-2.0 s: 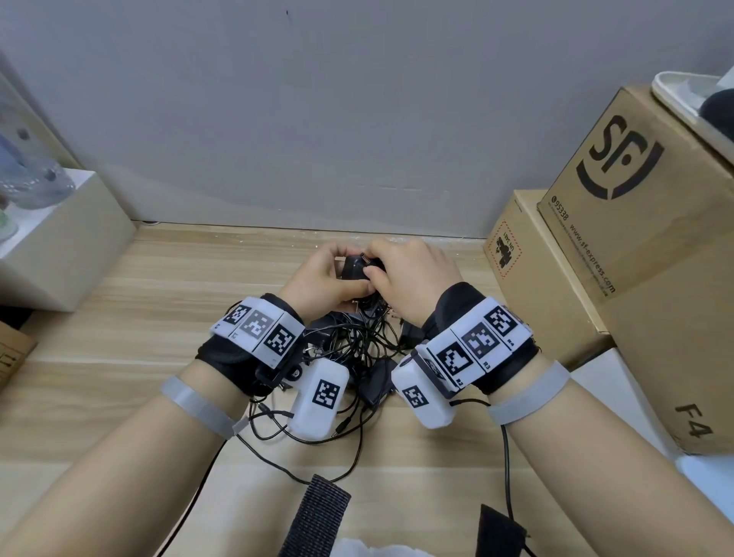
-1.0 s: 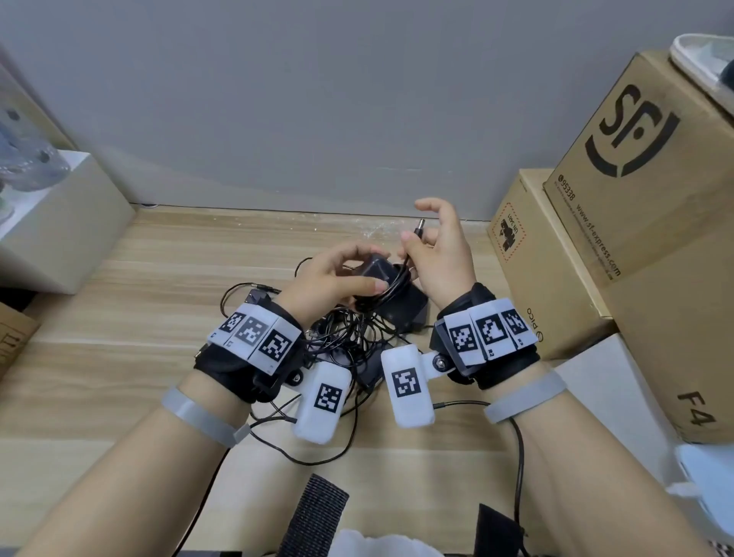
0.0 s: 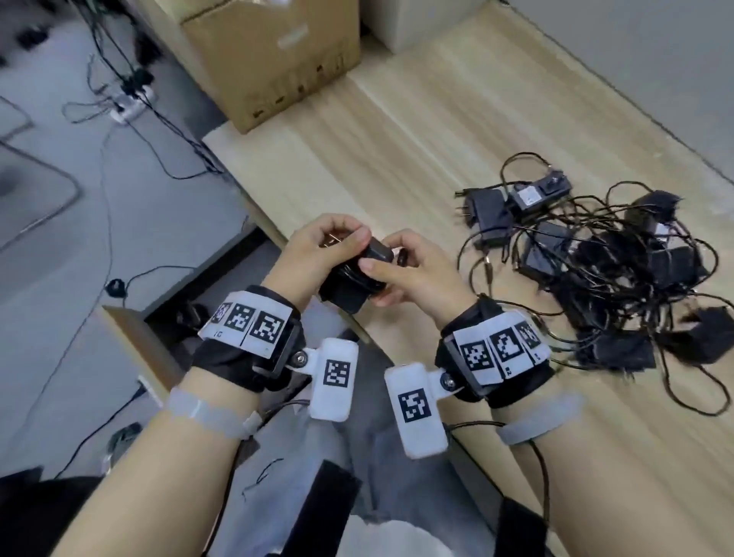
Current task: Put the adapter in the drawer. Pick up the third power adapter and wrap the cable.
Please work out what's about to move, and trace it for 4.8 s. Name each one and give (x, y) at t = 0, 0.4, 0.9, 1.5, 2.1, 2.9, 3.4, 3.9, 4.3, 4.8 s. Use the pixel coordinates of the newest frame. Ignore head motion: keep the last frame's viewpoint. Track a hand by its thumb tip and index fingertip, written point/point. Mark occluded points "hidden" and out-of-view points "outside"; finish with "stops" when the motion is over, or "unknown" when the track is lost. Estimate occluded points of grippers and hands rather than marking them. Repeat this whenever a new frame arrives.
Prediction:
black power adapter: (356, 274) (210, 320) (205, 348) (212, 340) (212, 340) hidden hidden hidden hidden hidden
black power adapter: (539, 193) (539, 193) (539, 193) (539, 193) (539, 193) (558, 189) (698, 164) outside outside outside
left hand: (371, 234)/(367, 231) (193, 307)/(176, 297) (170, 370)/(142, 346) (174, 344)/(136, 336) (424, 240)/(437, 223) (549, 214)/(546, 176) (689, 190)/(709, 113) outside outside outside
right hand: (356, 261)/(374, 255) (215, 318)/(228, 312) (214, 343)/(223, 342) (216, 334)/(231, 325) (446, 248)/(442, 247) (615, 255)/(621, 245) (694, 204)/(694, 198) outside outside outside

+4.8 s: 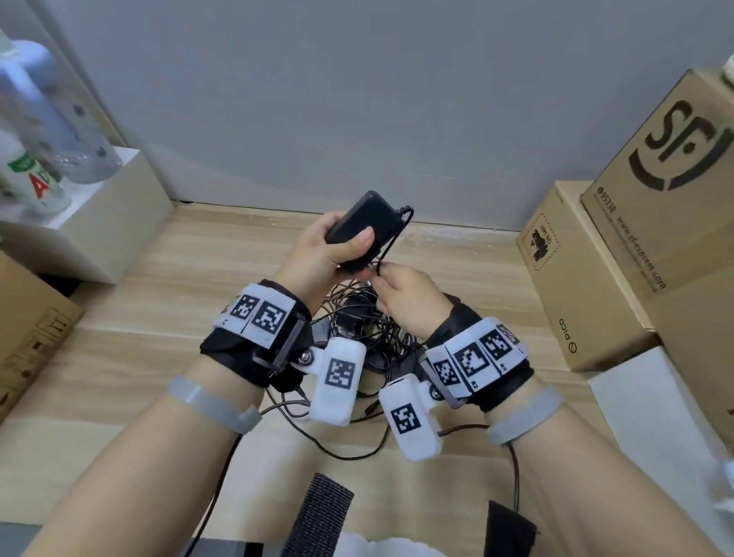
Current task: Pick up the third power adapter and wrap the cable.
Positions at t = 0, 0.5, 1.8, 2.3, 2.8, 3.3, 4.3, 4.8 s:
black power adapter: (366, 230) (358, 244) (358, 243) (373, 232) (374, 211) (367, 244) (378, 215) (374, 261)
left hand: (371, 232)/(368, 221) (369, 262)/(349, 230) (364, 270)/(365, 230) (370, 250)/(381, 212) (391, 229)/(367, 203) (380, 273)/(373, 235) (390, 239)/(367, 205) (373, 289)/(374, 243)
right hand: (369, 273)/(366, 291) (359, 273)/(371, 292) (360, 253)/(367, 258) (402, 231)/(391, 234) (373, 264)/(362, 277) (371, 246)/(374, 251) (365, 260)/(361, 270) (385, 241)/(388, 235)

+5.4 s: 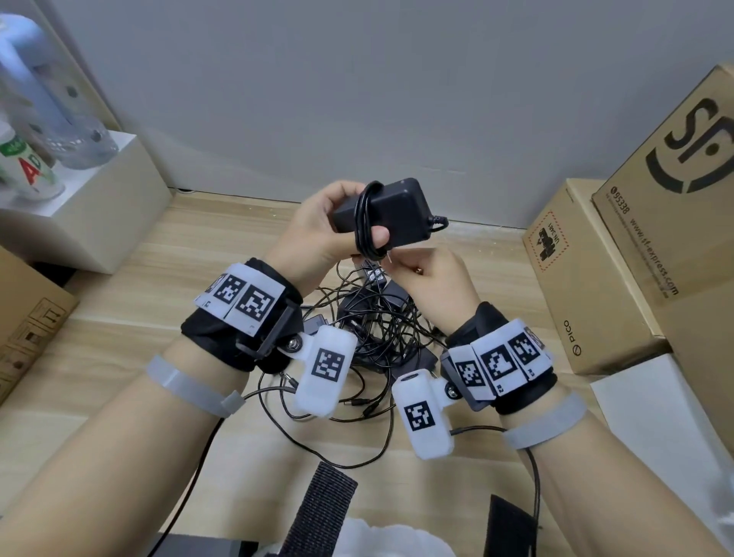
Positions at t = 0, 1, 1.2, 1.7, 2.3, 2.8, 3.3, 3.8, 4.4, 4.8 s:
black power adapter: (382, 215) (367, 230) (366, 231) (378, 242) (371, 245) (368, 253) (394, 293) (310, 358) outside outside
left hand: (393, 240)/(379, 198) (374, 233)/(373, 190) (370, 233)/(374, 193) (378, 254)/(386, 207) (384, 264)/(380, 225) (380, 273)/(373, 243) (383, 303)/(389, 271) (304, 338)/(291, 323) outside outside
right hand: (379, 255)/(378, 275) (403, 221)/(393, 214) (409, 212)/(399, 205) (391, 235)/(390, 239) (373, 246)/(391, 229) (379, 239)/(385, 229) (404, 234)/(410, 245) (337, 316)/(323, 325) outside outside

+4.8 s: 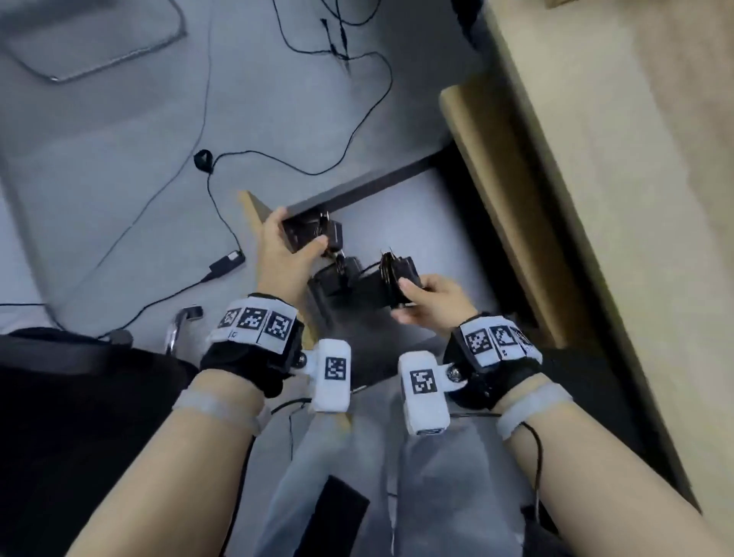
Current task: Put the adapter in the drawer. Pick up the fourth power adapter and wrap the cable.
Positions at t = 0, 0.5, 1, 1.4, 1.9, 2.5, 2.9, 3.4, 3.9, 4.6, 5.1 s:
black power adapter: (388, 283) (351, 306) (352, 306) hidden hidden hidden hidden hidden hidden hidden hidden
black power adapter: hidden hidden hidden hidden outside (680, 252) (675, 276) (650, 286) outside outside outside
left hand: (322, 234)/(285, 207) (298, 297)/(262, 257) (308, 292)/(260, 253) (479, 242)/(487, 210) outside outside outside outside outside unknown
right hand: (395, 280)/(400, 288) (360, 307)/(363, 312) (361, 306)/(371, 304) (485, 271)/(478, 272) outside outside outside outside outside unknown

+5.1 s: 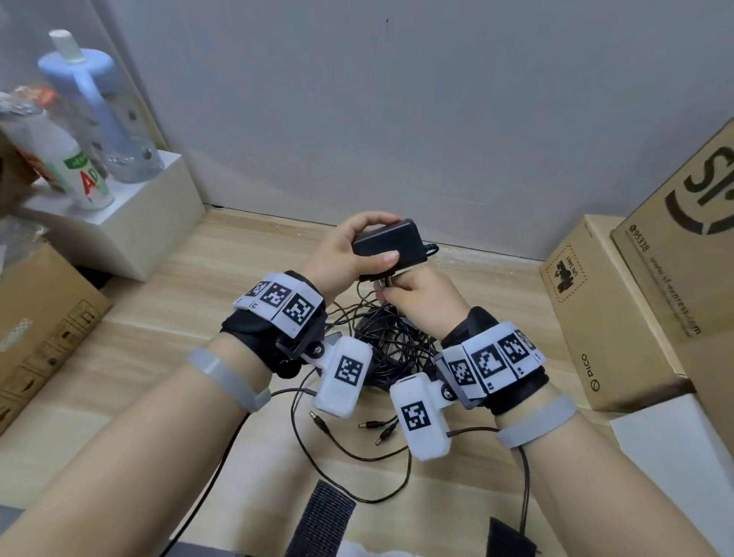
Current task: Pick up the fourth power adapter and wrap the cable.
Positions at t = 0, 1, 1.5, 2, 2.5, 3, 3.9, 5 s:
black power adapter: (390, 248) (398, 238) (384, 239) (388, 290) (398, 225) (384, 257) (398, 230) (401, 228)
left hand: (395, 258)/(398, 223) (408, 266)/(395, 223) (389, 250)/(377, 221) (383, 306)/(393, 266) (400, 243)/(391, 210) (385, 272)/(384, 240) (397, 240)/(391, 208) (405, 244)/(400, 206)
right hand: (380, 289)/(384, 306) (413, 253)/(404, 260) (377, 281)/(384, 302) (396, 256)/(402, 254) (389, 264)/(400, 292) (369, 289)/(378, 303) (390, 267)/(376, 288) (408, 259)/(397, 272)

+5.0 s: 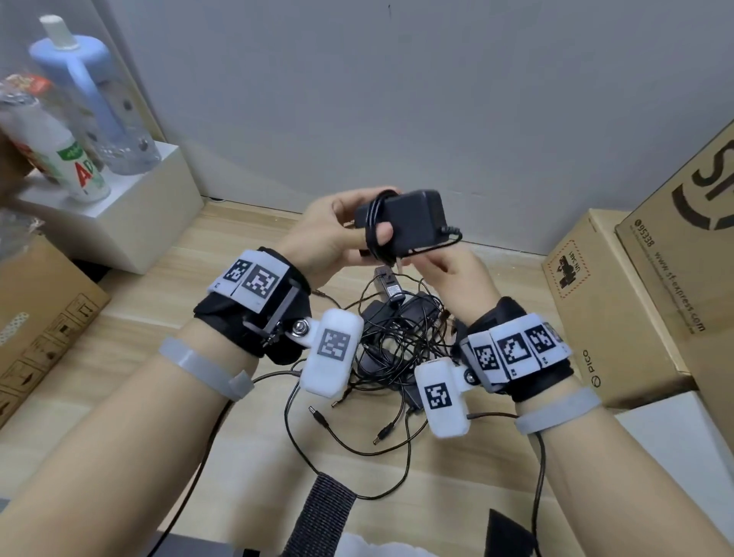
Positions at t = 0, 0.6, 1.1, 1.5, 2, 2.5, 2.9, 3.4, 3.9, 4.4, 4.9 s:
black power adapter: (401, 223) (395, 236) (376, 227) (377, 226) (386, 227) (386, 241) (386, 245) (379, 254) (393, 279) (380, 328) (225, 429)
left hand: (406, 239)/(401, 200) (401, 245)/(393, 210) (382, 229)/(378, 195) (378, 231)/(384, 197) (367, 236)/(385, 197) (384, 261)/(397, 209) (385, 267)/(412, 216) (384, 273)/(387, 233) (382, 275)/(399, 249) (365, 318)/(376, 286) (224, 395)/(215, 379)
right hand: (409, 254)/(397, 267) (382, 281)/(371, 297) (383, 269)/(374, 277) (393, 237)/(385, 239) (412, 230)/(405, 228) (409, 236)/(404, 238) (379, 239)/(396, 216) (386, 251)/(380, 229) (398, 234)/(406, 231) (397, 277)/(402, 277) (236, 377)/(229, 376)

